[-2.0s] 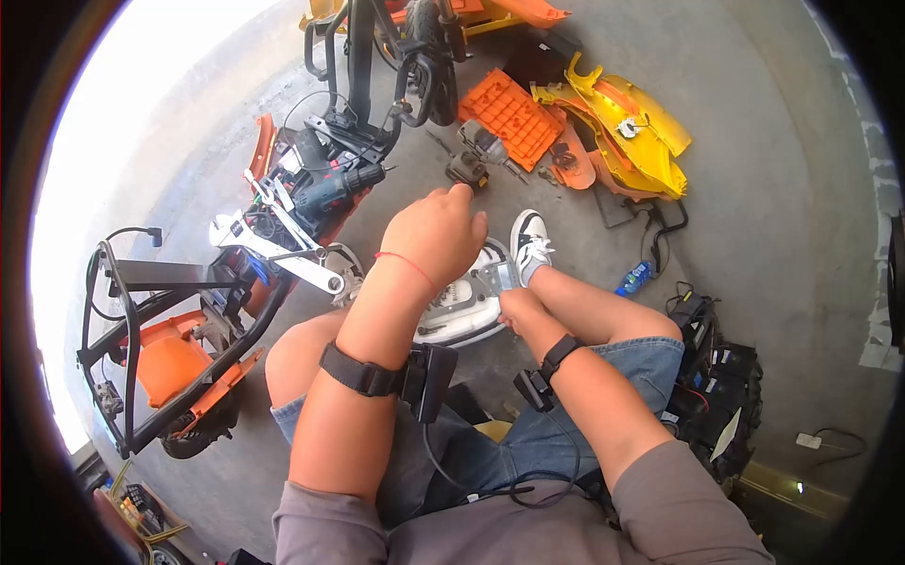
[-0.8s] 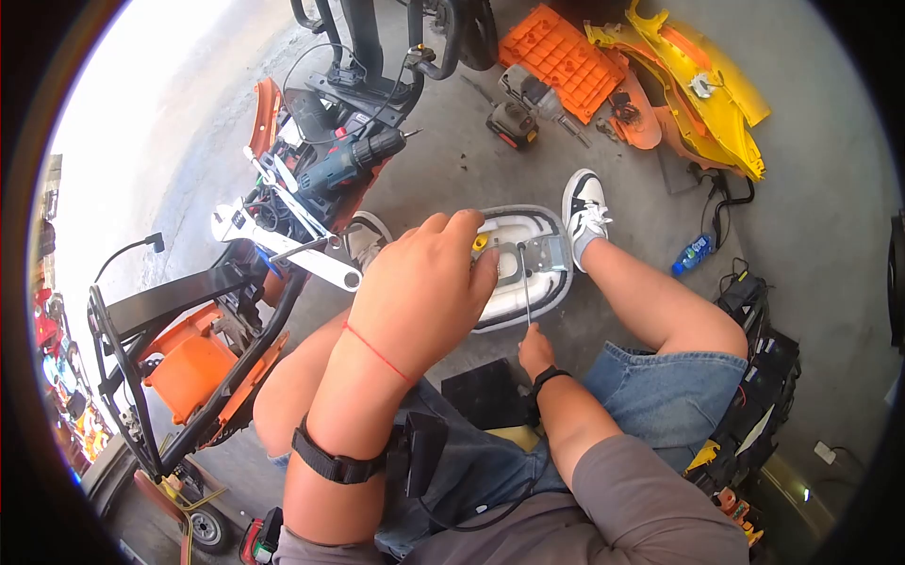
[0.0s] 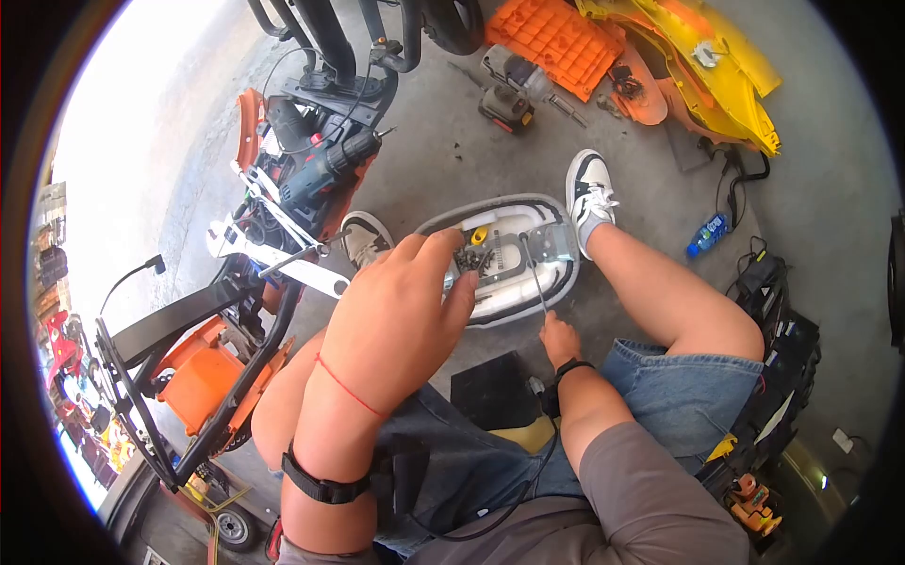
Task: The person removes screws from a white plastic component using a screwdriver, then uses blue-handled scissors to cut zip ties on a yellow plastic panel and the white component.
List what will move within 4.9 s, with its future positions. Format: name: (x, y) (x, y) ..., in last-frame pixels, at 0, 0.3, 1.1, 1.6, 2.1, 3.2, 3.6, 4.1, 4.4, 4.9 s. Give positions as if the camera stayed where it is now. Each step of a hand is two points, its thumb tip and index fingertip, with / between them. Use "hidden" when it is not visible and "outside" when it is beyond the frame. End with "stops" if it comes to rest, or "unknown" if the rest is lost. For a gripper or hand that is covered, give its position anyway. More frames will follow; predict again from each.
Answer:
black-handled screwdriver: (542, 297) (542, 295) (544, 241) (401, 214) (428, 243) (422, 234) (426, 255) (427, 250) (443, 259) (487, 299)
left hand: (467, 277)/(455, 242) (472, 276)/(457, 242) (424, 265)/(405, 237) (410, 281)/(388, 263) (407, 307)/(393, 266) (414, 299)/(397, 252) (420, 315)/(407, 272) (427, 308)/(413, 265) (437, 314)/(424, 283) (481, 346)/(473, 309)
right hand: (544, 328)/(552, 323) (547, 327)/(552, 322) (558, 247)/(525, 225) (454, 206)/(418, 220) (517, 222)/(516, 253) (519, 245)/(530, 246) (523, 232)/(517, 254) (519, 239)/(535, 241) (520, 296)/(525, 286) (591, 340)/(601, 311)

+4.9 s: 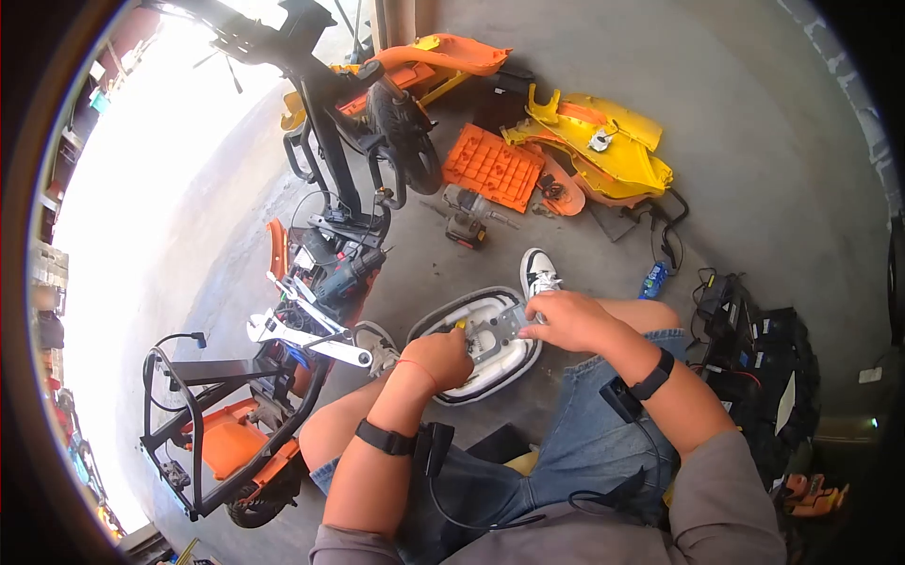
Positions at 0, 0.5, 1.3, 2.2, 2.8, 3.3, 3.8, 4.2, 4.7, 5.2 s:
black-handled screwdriver: (464, 332) hidden hidden hidden hidden hidden (470, 287) (469, 298) (466, 344) (463, 340)
left hand: (465, 360)/(457, 344) (517, 373)/(504, 365) (505, 383)/(497, 374) (531, 326)/(525, 320) (529, 375)/(518, 378) (507, 367)/(505, 373) (460, 299)/(471, 311) (478, 299)/(497, 301) (351, 292)/(346, 289) (379, 312)/(362, 296)
right hand: (528, 331)/(532, 318) (526, 285)/(515, 261) (550, 254)/(543, 244) (534, 259)/(528, 248) (535, 262)/(531, 252) (515, 275)/(512, 262) (511, 295)/(506, 283) (492, 349)/(484, 296) (485, 353)/(481, 330) (483, 347)/(473, 333)

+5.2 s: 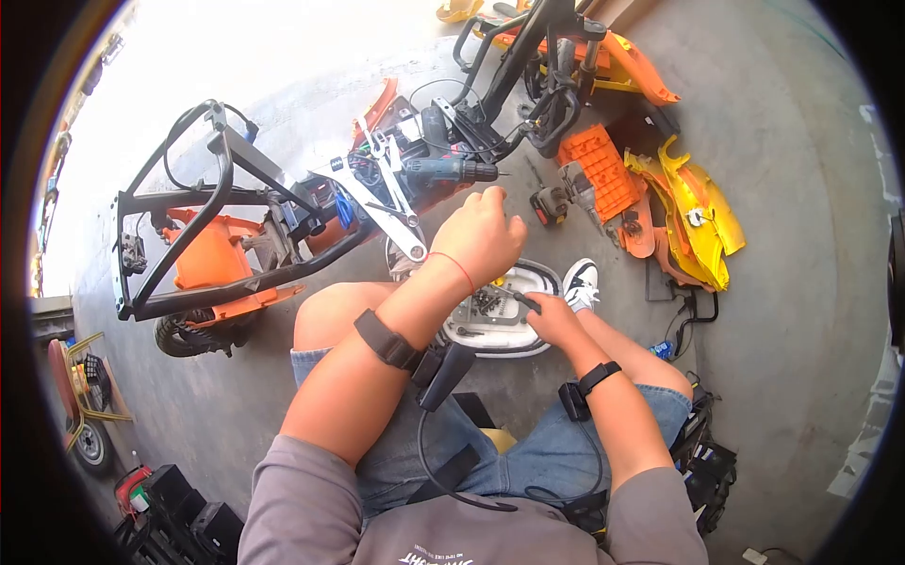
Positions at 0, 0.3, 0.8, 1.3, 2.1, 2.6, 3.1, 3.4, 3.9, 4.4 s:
black-handled screwdriver: (516, 295) (545, 301) (529, 314) (522, 322) (525, 319) (531, 315) (534, 299) (515, 326) (522, 319) (527, 320)
left hand: (514, 220)/(495, 195) (513, 218)/(497, 201) (514, 220)/(498, 209) (522, 227)/(506, 218) (524, 232)/(509, 221) unknown
right hand: (531, 312)/(527, 295) (554, 319)/(554, 300) (538, 325)/(540, 312) (528, 331)/(532, 320) (534, 331)/(539, 317) (543, 323)/(549, 312) (540, 313)/(546, 301) (525, 335)/(527, 324) (530, 331)/(535, 318) (533, 329)/(538, 319)

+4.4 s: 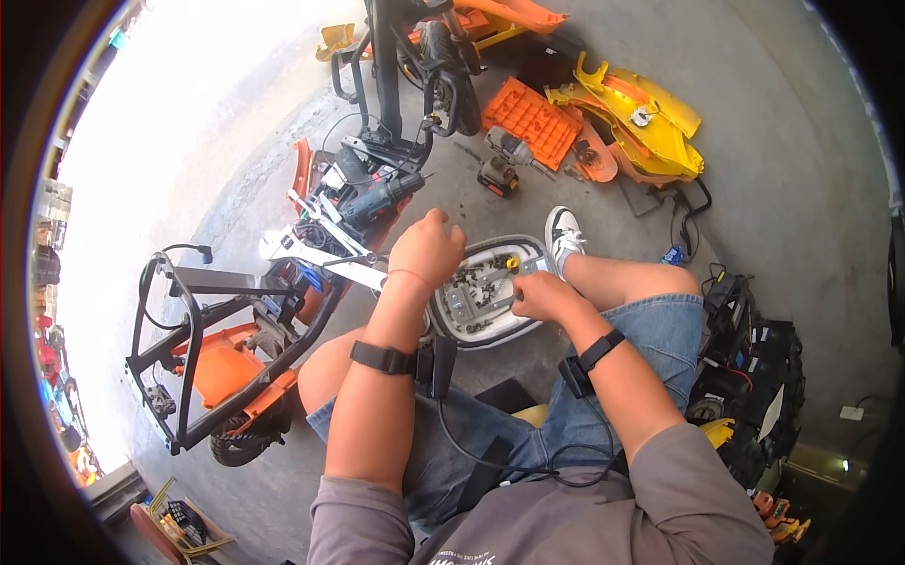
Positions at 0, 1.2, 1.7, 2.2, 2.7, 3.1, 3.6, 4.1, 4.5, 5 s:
black-handled screwdriver: (511, 297) hidden hidden (549, 303) (524, 313) (530, 293) (525, 294) (521, 296) (524, 307) (513, 304)
right hand: (519, 302)/(521, 290) (506, 319)/(505, 313) (542, 335)/(537, 327) (554, 307)/(562, 301) (533, 314)/(541, 305) (539, 303)/(546, 293) (531, 308)/(538, 300) (532, 305)/(538, 296) (529, 317)/(532, 305) (522, 312)/(526, 302)

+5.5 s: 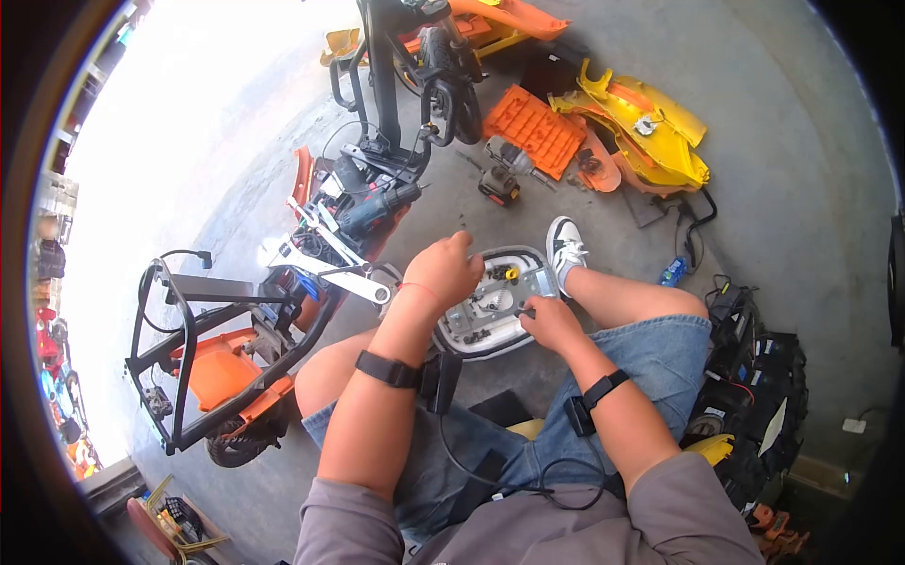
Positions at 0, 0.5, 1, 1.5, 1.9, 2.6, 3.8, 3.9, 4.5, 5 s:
right hand: (523, 318)/(529, 308) (513, 323)/(521, 315) (518, 308)/(527, 303) (507, 316)/(516, 312) (521, 308)/(527, 307) (516, 312)/(523, 310) (510, 314)/(518, 312) (508, 312)/(515, 310) (519, 300)/(524, 300) (519, 298)/(524, 299)

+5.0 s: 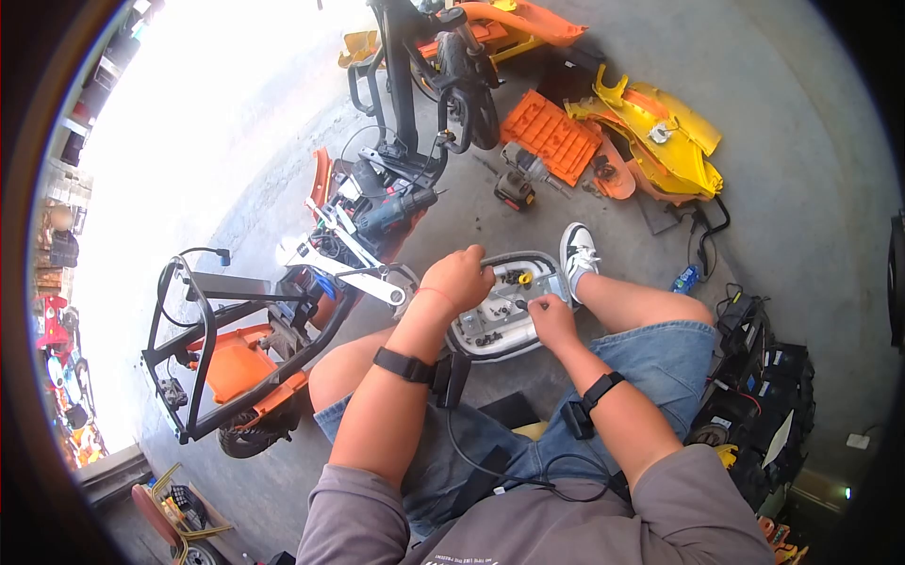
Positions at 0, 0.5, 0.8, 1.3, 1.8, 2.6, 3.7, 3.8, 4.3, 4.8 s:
black-handled screwdriver: (527, 304) (520, 310) (524, 303) (515, 305) (503, 307) (529, 313) (523, 307) (519, 307) (511, 319) (536, 325)
right hand: (530, 303)/(535, 304) (521, 313)/(527, 313) (523, 307)/(530, 304) (514, 311)/(521, 307) (512, 315)/(518, 307) (538, 320)/(545, 311) (527, 317)/(534, 309) (524, 320)/(529, 312) (517, 332)/(523, 322) (541, 335)/(549, 328)

